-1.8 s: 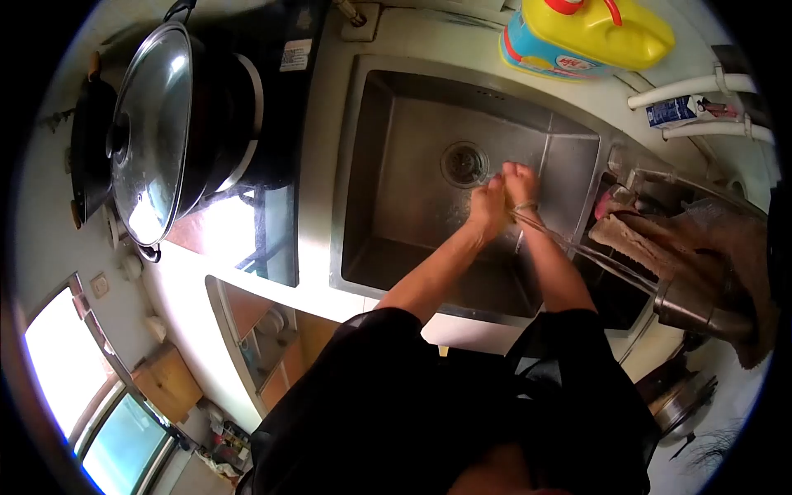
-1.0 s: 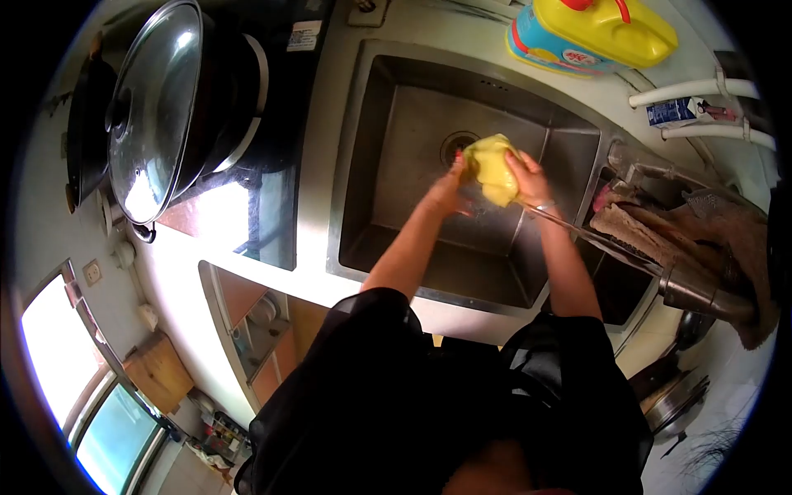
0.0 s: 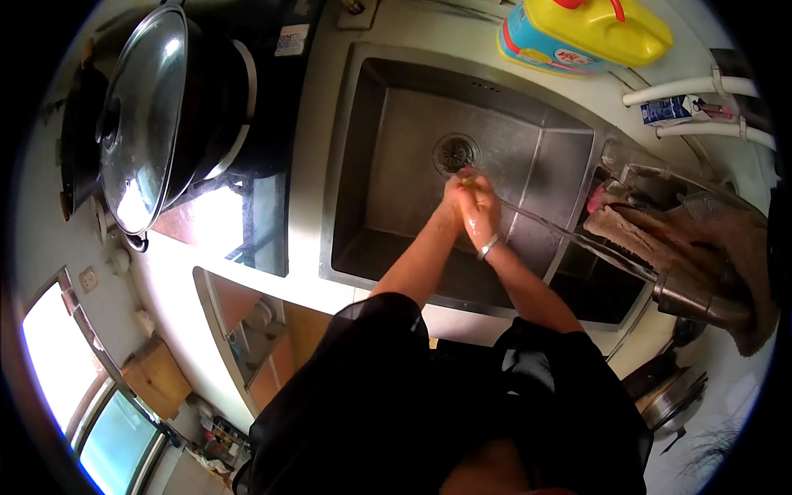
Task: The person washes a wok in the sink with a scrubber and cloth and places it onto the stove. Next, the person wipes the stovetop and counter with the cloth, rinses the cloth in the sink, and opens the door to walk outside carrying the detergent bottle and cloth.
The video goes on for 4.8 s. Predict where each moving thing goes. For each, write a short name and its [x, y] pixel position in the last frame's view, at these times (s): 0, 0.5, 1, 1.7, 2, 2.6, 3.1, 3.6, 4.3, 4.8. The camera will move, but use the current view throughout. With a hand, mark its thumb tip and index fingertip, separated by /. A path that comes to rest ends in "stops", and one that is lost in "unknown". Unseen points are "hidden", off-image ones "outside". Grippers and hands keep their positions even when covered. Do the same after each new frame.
yellow cloth: [467, 182] [480, 184] [490, 175] [491, 174] [464, 191] [488, 176] [481, 170] [500, 202] [501, 230] [522, 231]
left hand: [467, 168]/[475, 175] [447, 174]/[446, 170] [488, 189]/[488, 184] [479, 182]/[478, 185] [472, 164]/[480, 162] [481, 171]/[496, 174] [477, 160]/[490, 169] [503, 187]/[505, 183] [502, 211]/[505, 208] [516, 215]/[521, 204]
right hand: [463, 183]/[462, 186] [518, 160]/[510, 162] [514, 181]/[500, 149] [490, 155]/[488, 156] [459, 192]/[463, 194] [500, 154]/[494, 165] [487, 173]/[490, 177] [527, 205]/[528, 195] [642, 216]/[636, 212] [648, 246]/[651, 244]

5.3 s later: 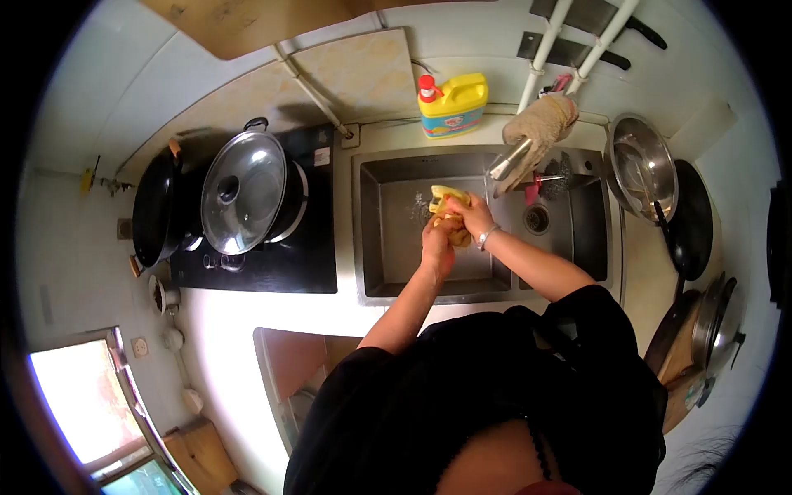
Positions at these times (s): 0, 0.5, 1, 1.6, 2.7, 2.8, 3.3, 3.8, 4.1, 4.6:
yellow cloth: [449, 210] hidden hidden hidden [478, 236] [493, 241] [548, 275] [524, 289] [447, 334] [360, 378]
yellow detergent bottle with red pump: [453, 106] [453, 106] [453, 106] [453, 106] [453, 106] [453, 106] [441, 103] [385, 280] [370, 461] outside
left hand: [453, 221]/[456, 210] [422, 190]/[427, 200] [454, 217]/[455, 205] [456, 264]/[461, 254] [470, 211]/[474, 192] [462, 152]/[457, 125] [449, 74]/[452, 78] [394, 283]/[389, 281] [376, 478]/[370, 469] outside
right hand: [448, 200]/[450, 199] [431, 204]/[438, 204] [429, 188]/[413, 191] [421, 239]/[405, 244] [459, 215]/[471, 216] [477, 223]/[483, 228] [539, 257]/[536, 259] [525, 276]/[509, 268] [445, 331]/[428, 328] [351, 378]/[357, 376]

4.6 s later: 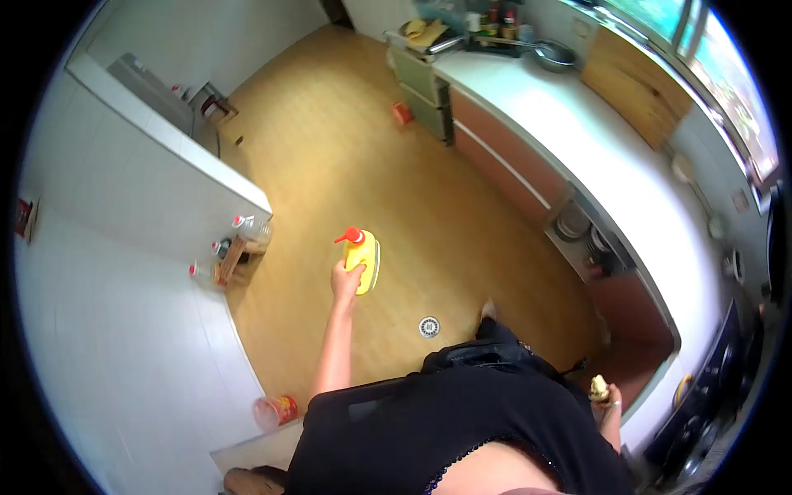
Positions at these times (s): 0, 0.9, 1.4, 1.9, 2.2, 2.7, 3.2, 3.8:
yellow cloth: [599, 389] [430, 80] [431, 81] [334, 23] [340, 16] [301, 3] [284, 10] [289, 10]
yellow detergent bottle with red pump: [361, 261] [327, 287] [275, 130] [276, 151] [263, 111] [282, 28] [284, 14] [293, 11]
left hand: [363, 266]/[358, 263] [306, 273]/[308, 273] [274, 127]/[273, 128] [271, 146]/[268, 149] [260, 104]/[260, 107] [275, 24]/[277, 25] [282, 7]/[286, 7] [263, 1]/[263, 1]
right hand: [608, 388]/[602, 388] [429, 74]/[426, 76] [428, 78]/[428, 81] [335, 20]/[334, 19] [340, 14]/[345, 14] [301, 0]/[301, 3] [283, 9]/[284, 10] [288, 9]/[291, 9]

